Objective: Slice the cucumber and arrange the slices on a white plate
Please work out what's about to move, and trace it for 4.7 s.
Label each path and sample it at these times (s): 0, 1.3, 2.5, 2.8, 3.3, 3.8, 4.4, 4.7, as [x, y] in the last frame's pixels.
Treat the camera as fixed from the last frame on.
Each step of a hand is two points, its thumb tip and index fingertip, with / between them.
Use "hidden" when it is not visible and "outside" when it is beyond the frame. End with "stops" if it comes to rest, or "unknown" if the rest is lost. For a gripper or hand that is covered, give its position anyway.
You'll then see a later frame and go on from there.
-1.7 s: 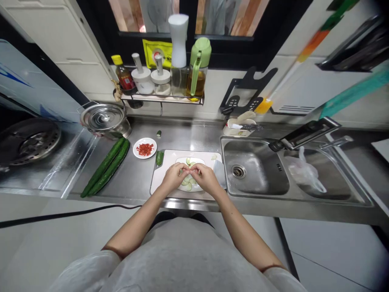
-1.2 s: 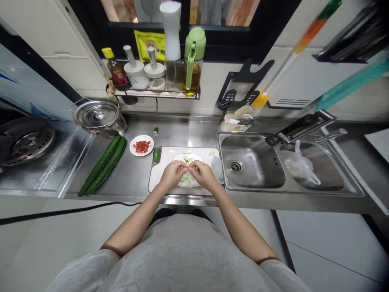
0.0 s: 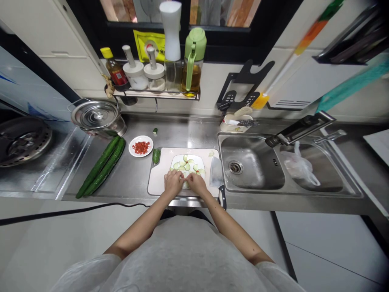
left hand: [185, 178]/[182, 178] [184, 178]/[183, 178] [184, 178]/[181, 177] [185, 178]/[181, 178] [185, 178]/[182, 178] [185, 177]/[182, 177] [174, 169]/[172, 171] [159, 163]/[157, 164]
right hand: [189, 178]/[188, 180] [189, 180]/[189, 179] [189, 178]/[189, 179] [188, 178]/[188, 178] [189, 177]/[189, 178] [190, 176]/[190, 177] [202, 168]/[201, 169] [212, 167]/[211, 169]

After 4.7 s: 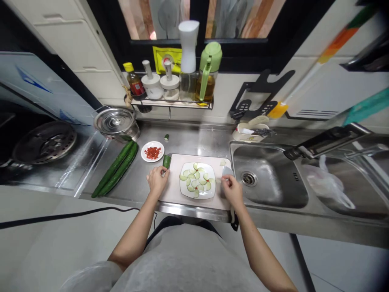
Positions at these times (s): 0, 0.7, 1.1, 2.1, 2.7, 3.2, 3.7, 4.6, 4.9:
small red chili piece: hidden hidden hidden hidden [151, 151] [155, 151] [192, 189] [190, 176] [187, 176]
left hand: [168, 170]/[166, 171] [150, 153]/[151, 154] [153, 152]/[152, 153] [155, 153]/[153, 152] [152, 154]/[152, 152] [158, 150]/[156, 151] [192, 188]/[190, 188] [180, 174]/[179, 172] [181, 174]/[180, 172]
right hand: [222, 178]/[222, 180] [222, 175]/[222, 176] [222, 174]/[222, 177] [220, 175]/[220, 177] [221, 177]/[220, 179] [218, 177]/[218, 179] [195, 189]/[194, 189] [194, 177]/[193, 179] [190, 176]/[189, 178]

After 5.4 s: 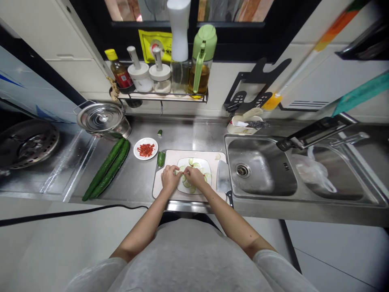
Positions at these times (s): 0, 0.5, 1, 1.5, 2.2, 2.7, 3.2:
left hand: [181, 171]/[179, 170] [182, 172]/[179, 169] [182, 172]/[180, 169] [182, 171]/[179, 169] [177, 172]/[174, 170] [180, 184]/[177, 180] [181, 185]/[177, 180]
right hand: [185, 172]/[185, 174] [185, 172]/[185, 172] [185, 171]/[186, 172] [199, 165]/[198, 166] [212, 169]/[211, 169] [209, 185]/[209, 182] [210, 184]/[210, 181]

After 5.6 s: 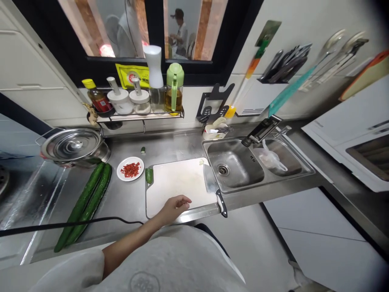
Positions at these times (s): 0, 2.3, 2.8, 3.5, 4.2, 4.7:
empty white plate: hidden hidden hidden [269, 178] [230, 156] [194, 145]
left hand: [190, 205]/[191, 203] [188, 195]/[189, 194] [187, 191]/[189, 190] [185, 184]/[185, 182] [177, 181]/[176, 180] [173, 181]/[173, 180]

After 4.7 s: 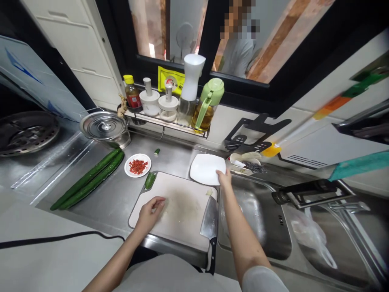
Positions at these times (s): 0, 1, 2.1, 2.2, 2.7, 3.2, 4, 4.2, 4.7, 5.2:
empty white plate: [207, 170] [198, 168] stops
black-handled kitchen knife: [210, 228] [210, 228] [210, 228] [210, 228] [211, 223] [211, 224] [203, 222] [200, 217] [181, 205] [178, 204]
short cut cucumber piece: [150, 181] [150, 181] [150, 181] [150, 181] [150, 181] [151, 178] [172, 207] stops
left hand: [164, 203]/[165, 200] [157, 202]/[158, 200] [156, 203]/[157, 202] [158, 204]/[160, 202] [153, 190]/[149, 181] [152, 182]/[148, 172] [170, 213]/[175, 203] stops
right hand: [217, 170]/[220, 167] [206, 169]/[211, 169] [209, 168]/[215, 164] [213, 175]/[216, 171] [209, 231]/[215, 230] [209, 233]/[217, 228] [206, 234]/[207, 229] [201, 229]/[202, 229] [185, 223]/[185, 222] [182, 224]/[182, 222]

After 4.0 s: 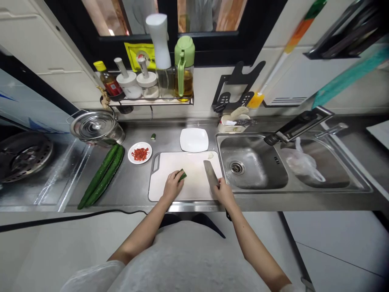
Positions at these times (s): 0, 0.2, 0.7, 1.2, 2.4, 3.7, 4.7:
black-handled kitchen knife: [213, 179] [208, 176] [189, 171] stops
right hand: [216, 186]/[217, 183] [211, 183]/[212, 183] [196, 181]/[197, 181] [195, 183]/[194, 182] stops

